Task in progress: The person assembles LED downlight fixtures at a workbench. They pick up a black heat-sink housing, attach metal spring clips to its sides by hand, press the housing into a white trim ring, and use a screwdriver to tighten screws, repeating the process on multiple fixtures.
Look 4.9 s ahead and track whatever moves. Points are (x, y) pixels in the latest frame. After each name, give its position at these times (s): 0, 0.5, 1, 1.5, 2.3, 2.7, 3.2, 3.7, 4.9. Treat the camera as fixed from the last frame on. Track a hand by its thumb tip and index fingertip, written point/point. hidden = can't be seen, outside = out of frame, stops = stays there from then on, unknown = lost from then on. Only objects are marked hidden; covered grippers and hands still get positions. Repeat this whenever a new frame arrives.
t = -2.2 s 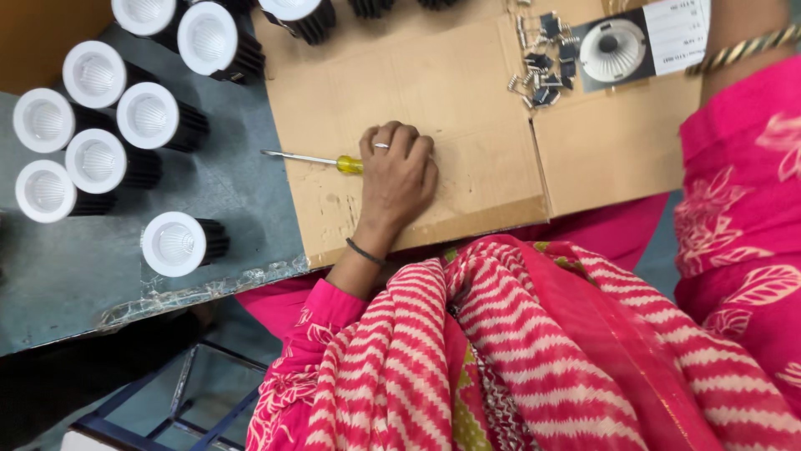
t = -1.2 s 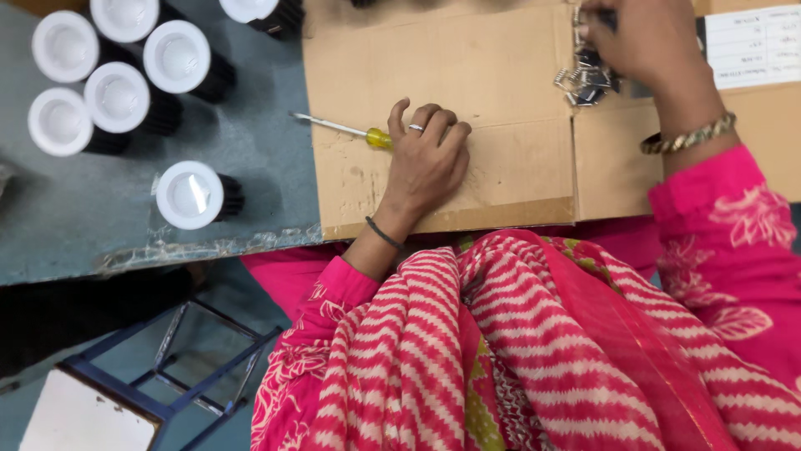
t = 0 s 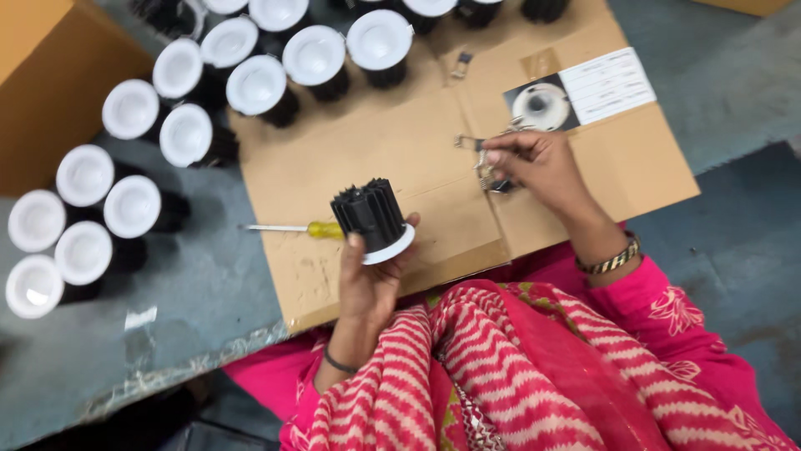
black finned downlight with white trim: (372, 222) (398, 239) (410, 231) (410, 231) (410, 231) (410, 231) (410, 231) (410, 231) (457, 239)
metal spring clip with black tab: (486, 163) (473, 187) (452, 254) (458, 287) (452, 281) (449, 279) (450, 284) (457, 285) (469, 271)
left hand: (350, 233)/(373, 202) (429, 259)/(378, 217) (438, 264)/(437, 280) (450, 285)/(451, 308) (458, 292)/(455, 298) (448, 286)/(452, 305) (440, 279)/(444, 301) (439, 282)/(424, 269) (463, 269)/(454, 240)
right hand: (493, 155)/(486, 146) (479, 192)/(483, 196) (462, 255)/(470, 250) (462, 302)/(464, 291) (463, 290)/(455, 275) (459, 273)/(457, 272) (458, 289)/(457, 274) (463, 295)/(459, 276) (478, 274)/(468, 274)

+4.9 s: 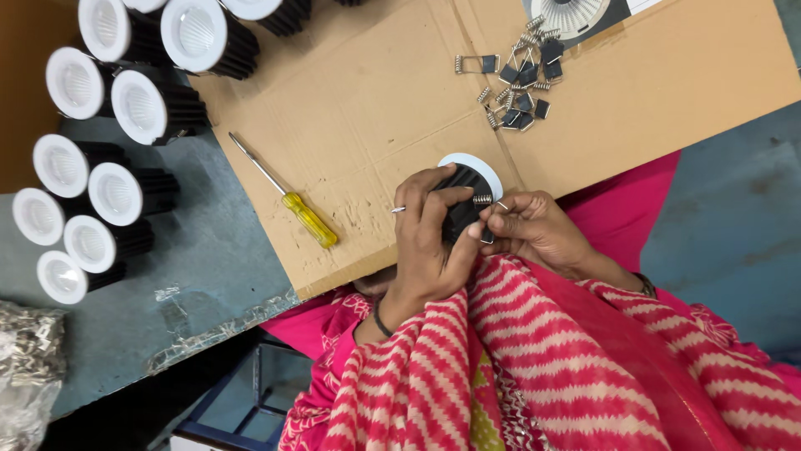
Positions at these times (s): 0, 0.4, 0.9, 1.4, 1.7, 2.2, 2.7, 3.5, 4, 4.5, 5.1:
yellow-handled screwdriver: (288, 197) (288, 197) (288, 197) (288, 197) (288, 197) (288, 197) (317, 185) (365, 190) (401, 241) (387, 183) (385, 191)
black finned downlight with white trim: (466, 194) (467, 192) (468, 194) (469, 189) (468, 186) (453, 183) (428, 174) (420, 181) (418, 180) (431, 171) (431, 168)
metal spring clip with black tab: (488, 214) (492, 210) (496, 211) (492, 206) (489, 198) (479, 201) (451, 191) (436, 198) (434, 201) (449, 190) (449, 180)
left hand: (475, 224)/(463, 192) (495, 209)/(469, 200) (491, 206)/(471, 200) (485, 207)/(474, 196) (481, 198)/(469, 186) (322, 192)/(312, 166) (323, 192)/(329, 172) (341, 180)/(340, 153) (410, 269)/(398, 217) (368, 208)/(375, 171) (361, 212)/(372, 177)
right hand: (497, 217)/(487, 217) (501, 217)/(490, 219) (498, 219)/(494, 216) (500, 206)/(503, 196) (505, 193)/(503, 183) (478, 207)/(488, 199) (451, 201)/(464, 190) (438, 210)/(449, 198) (440, 207)/(447, 200) (458, 188)/(466, 183) (459, 172)/(468, 173)

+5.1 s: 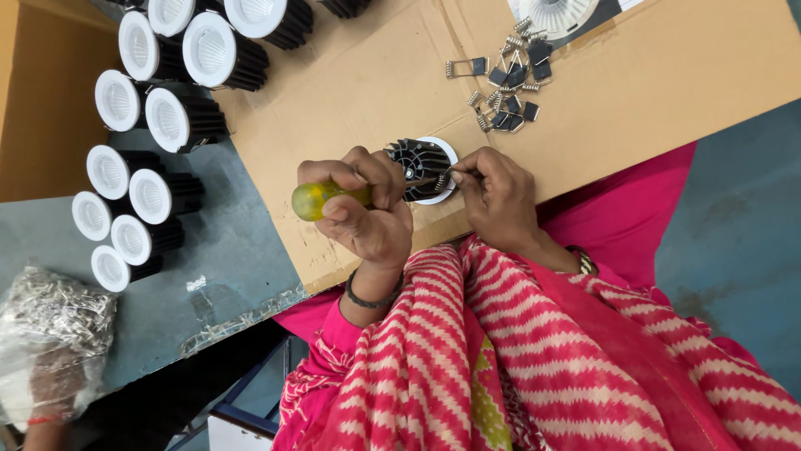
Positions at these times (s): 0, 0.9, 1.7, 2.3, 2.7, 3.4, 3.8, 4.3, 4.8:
yellow-handled screwdriver: (357, 194) (410, 189) (279, 194) (287, 223) stops
metal spring clip with black tab: (467, 68) (467, 68) (467, 68) (460, 67) (455, 67) (478, 241) (475, 224) (474, 230) (479, 224)
left hand: (330, 214)/(352, 180) (422, 205)/(422, 192) (335, 178)/(333, 165) (366, 151)/(363, 145) (386, 154)/(376, 148) (478, 240)/(465, 248) (466, 224)/(463, 246) (453, 218)/(462, 240) (460, 210)/(451, 229)
right hand: (456, 172)/(464, 173) (417, 203)/(415, 113) (518, 50)/(523, 27) (476, 71)/(478, 64) (474, 62)/(469, 59) (487, 248)/(483, 238) (480, 222)/(484, 217) (480, 242)/(481, 219) (490, 233)/(484, 221)

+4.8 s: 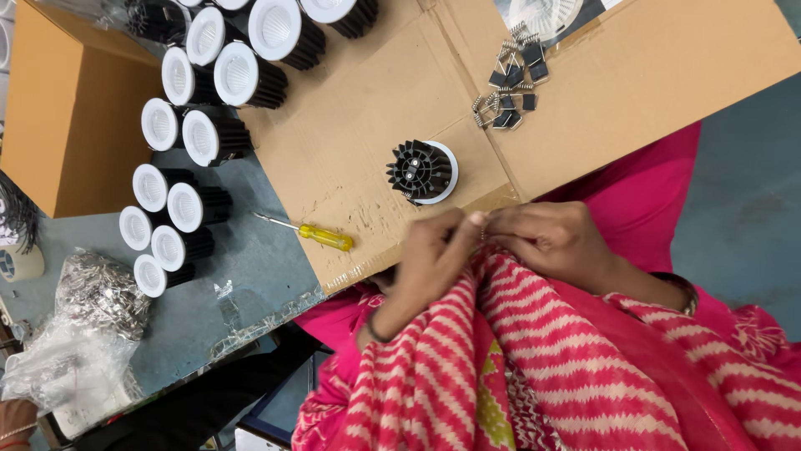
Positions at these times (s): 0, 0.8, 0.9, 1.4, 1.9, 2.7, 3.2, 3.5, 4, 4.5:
yellow-handled screwdriver: (304, 231) (304, 231) (304, 231) (304, 231) (304, 231) (304, 231) (304, 231) (304, 231) (304, 231) (323, 227)
black finned downlight with white trim: (422, 172) (460, 192) (460, 194) (469, 200) (474, 203) (473, 201) (469, 197) (466, 196) (465, 188) (439, 159)
metal spring clip with black tab: (486, 225) (491, 208) (490, 215) (501, 225) (501, 223) (496, 220) (485, 214) (482, 213) (476, 199) (462, 180)
left hand: (467, 213)/(459, 233) (465, 235)/(462, 184) (458, 238)/(461, 191) (482, 231)/(471, 199) (499, 218)/(476, 211) (494, 221)/(477, 210) (484, 218)/(466, 207) (482, 217)/(466, 202) (466, 188)/(458, 169) (324, 218)/(332, 184)
right hand: (498, 235)/(492, 223) (503, 213)/(492, 207) (500, 217)/(491, 214) (509, 229)/(502, 230) (514, 234)/(510, 239) (513, 218)/(508, 213) (496, 218)/(501, 207) (496, 215)/(500, 203) (492, 199)/(494, 187) (467, 184)/(476, 172)

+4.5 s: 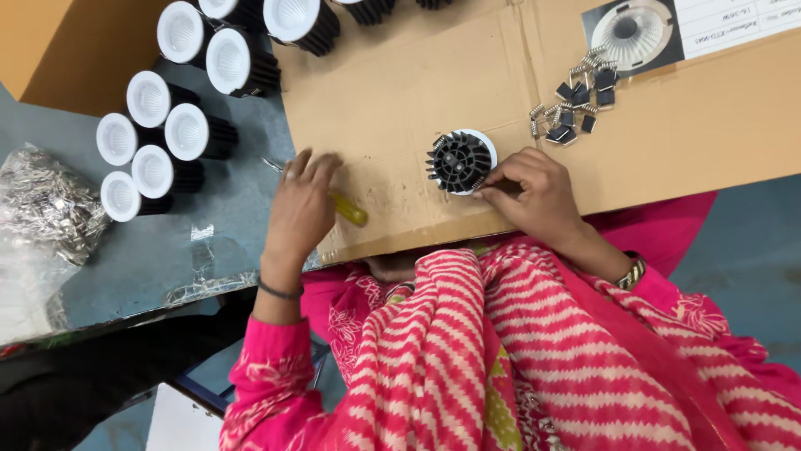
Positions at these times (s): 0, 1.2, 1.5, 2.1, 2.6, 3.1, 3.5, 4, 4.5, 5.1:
yellow-handled screwdriver: (328, 197) (375, 196) (400, 183) (408, 199) (406, 157) (407, 157) (403, 152) (414, 151) (318, 238) (302, 184)
black finned downlight with white trim: (461, 162) (428, 165) (430, 164) (426, 159) (439, 167) (439, 167) (437, 166) (445, 162) (436, 166) (452, 155)
metal spring clip with black tab: (482, 188) (439, 198) (437, 197) (437, 194) (452, 189) (455, 185) (449, 190) hidden hidden hidden
left hand: (327, 188)/(344, 156) (310, 204)/(388, 209) (338, 162)/(412, 198) (380, 197)/(421, 208) (367, 120)/(408, 175) (358, 119)/(405, 172) (358, 113)/(404, 160) (384, 119)/(419, 167) (334, 243)/(329, 233) (452, 188)/(446, 129)
right hand: (481, 194)/(493, 185) (436, 205)/(458, 199) (437, 204)/(458, 198) (440, 200)/(454, 193) (459, 189)/(462, 181) (465, 187)/(467, 177) (457, 190)/(459, 183) (426, 196)/(462, 119) (434, 197)/(447, 125) (456, 198)/(497, 111)

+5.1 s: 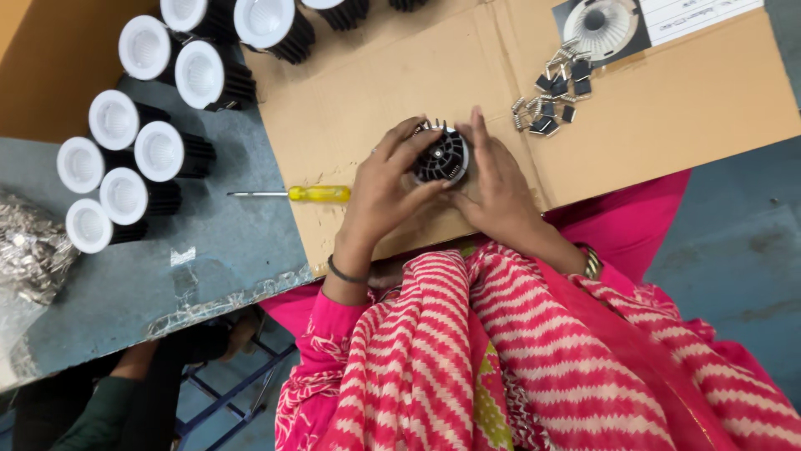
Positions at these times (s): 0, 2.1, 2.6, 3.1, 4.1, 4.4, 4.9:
black finned downlight with white trim: (171, 152) (171, 152) (173, 146) (185, 153) (405, 174) (398, 166) (398, 167)
left hand: (441, 186)/(432, 128) (363, 184)/(336, 157) (205, 162)/(181, 152) (133, 152)/(166, 177) (371, 155)/(383, 169) (367, 146)/(362, 149) (349, 152)/(346, 154)

